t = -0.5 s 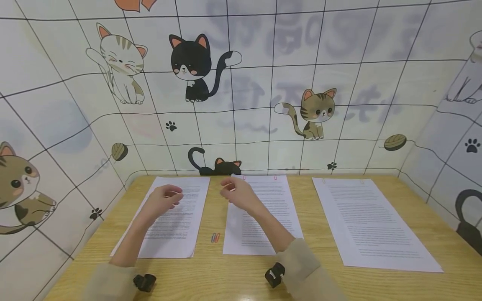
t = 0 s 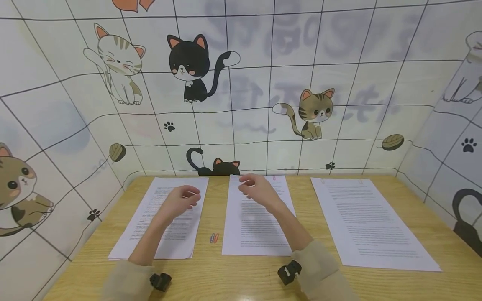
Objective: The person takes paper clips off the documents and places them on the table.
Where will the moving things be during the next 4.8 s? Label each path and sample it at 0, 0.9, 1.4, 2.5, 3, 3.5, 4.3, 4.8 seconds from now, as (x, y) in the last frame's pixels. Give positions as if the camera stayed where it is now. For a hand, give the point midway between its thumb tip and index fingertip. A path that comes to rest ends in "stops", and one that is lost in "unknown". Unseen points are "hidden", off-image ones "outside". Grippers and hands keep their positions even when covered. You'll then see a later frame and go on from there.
white printed document: (262, 213) (262, 213) (262, 213) (261, 212) (261, 212) (262, 207) (265, 204) (267, 201)
pink paper clip: (243, 178) (243, 178) (243, 178) (243, 178) (243, 179) (241, 168) (243, 160) (242, 153)
pink paper clip: (274, 178) (274, 178) (274, 178) (274, 178) (274, 177) (274, 163) (277, 156) (281, 150)
left hand: (202, 196) (222, 199) (230, 203) (234, 205) (232, 207) (233, 206) (236, 201) (238, 199)
right hand: (242, 184) (282, 191) (297, 200) (295, 203) (292, 201) (292, 198) (296, 194) (300, 190)

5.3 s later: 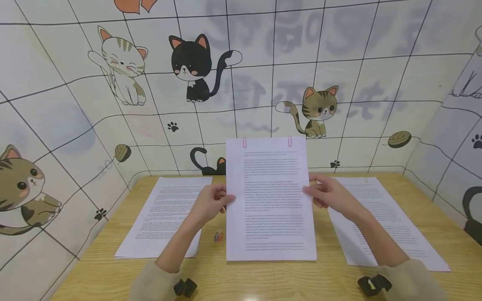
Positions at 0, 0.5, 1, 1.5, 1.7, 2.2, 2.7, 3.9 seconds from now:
white printed document: (269, 198) (273, 200) (274, 203) (275, 207) (275, 210) (276, 218) (275, 223) (274, 228)
pink paper clip: (244, 143) (250, 143) (250, 146) (251, 149) (250, 153) (243, 174) (235, 182) (230, 177)
pink paper clip: (289, 142) (299, 143) (298, 146) (301, 150) (300, 151) (293, 164) (286, 168) (286, 167)
left hand: (237, 197) (240, 199) (242, 203) (241, 203) (239, 197) (233, 183) (235, 182) (228, 175)
right hand: (305, 189) (310, 190) (310, 190) (308, 191) (308, 191) (307, 198) (304, 201) (304, 202)

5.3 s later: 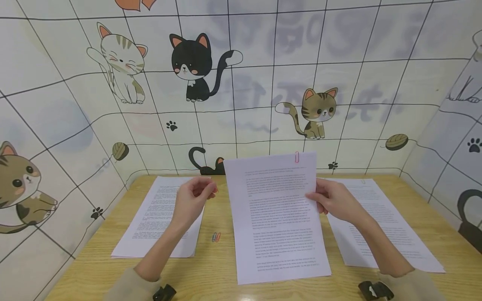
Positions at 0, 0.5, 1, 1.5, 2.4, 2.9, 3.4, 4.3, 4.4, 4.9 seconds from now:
pink paper clip: (212, 190) (213, 207) (212, 218) (211, 231) (210, 236) stops
pink paper clip: (297, 157) (298, 156) (297, 156) (297, 157) (297, 157) (296, 157) (293, 159) (290, 161) stops
left hand: (218, 186) (217, 202) (214, 213) (214, 228) (213, 230) (212, 218) (217, 203) (231, 182) (234, 181) (248, 173)

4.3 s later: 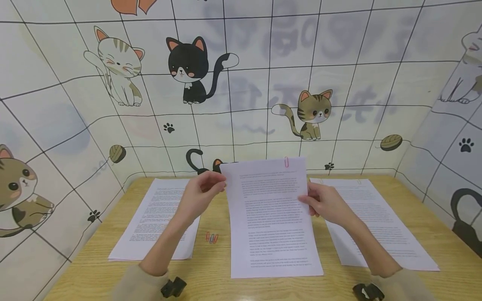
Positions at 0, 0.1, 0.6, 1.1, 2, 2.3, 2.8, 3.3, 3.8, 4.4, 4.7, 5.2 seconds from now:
pink paper clip: (286, 162) (286, 162) (284, 165) (282, 166) (282, 166) (282, 168) (282, 169) (280, 165) (276, 161) (260, 170) (249, 178) (235, 192)
left hand: (228, 183) (230, 182) (244, 174) (258, 168) (280, 162) (284, 165) (284, 165) (282, 161) (277, 157) (262, 167) (252, 175) (239, 188)

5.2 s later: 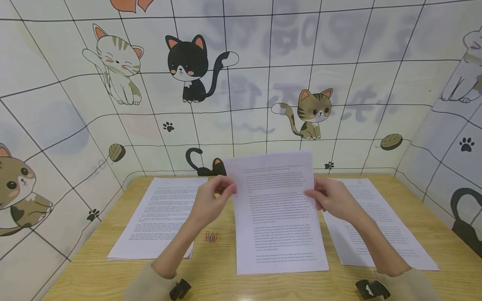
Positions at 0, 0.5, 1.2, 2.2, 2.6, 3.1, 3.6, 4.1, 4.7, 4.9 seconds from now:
white printed document: (276, 212) (275, 211) (276, 211) (276, 211) (276, 212) (276, 211) (274, 209) (272, 204) (268, 201) (266, 201)
pink paper clip: (235, 191) (222, 210) (207, 223) (203, 235) stops
left hand: (238, 188) (226, 205) (210, 219) (205, 231) (205, 227) (211, 212) (224, 200) (236, 199) (234, 196) (233, 195)

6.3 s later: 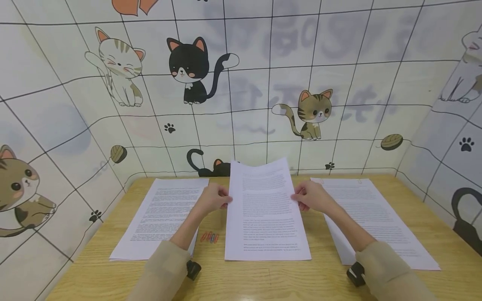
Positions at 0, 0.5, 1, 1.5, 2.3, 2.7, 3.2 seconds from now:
left hand: (233, 201) (232, 206) (230, 208) (230, 206) (235, 201) (246, 201) (260, 203)
right hand: (296, 199) (292, 204) (292, 207) (294, 207) (304, 200) (316, 201) (333, 201)

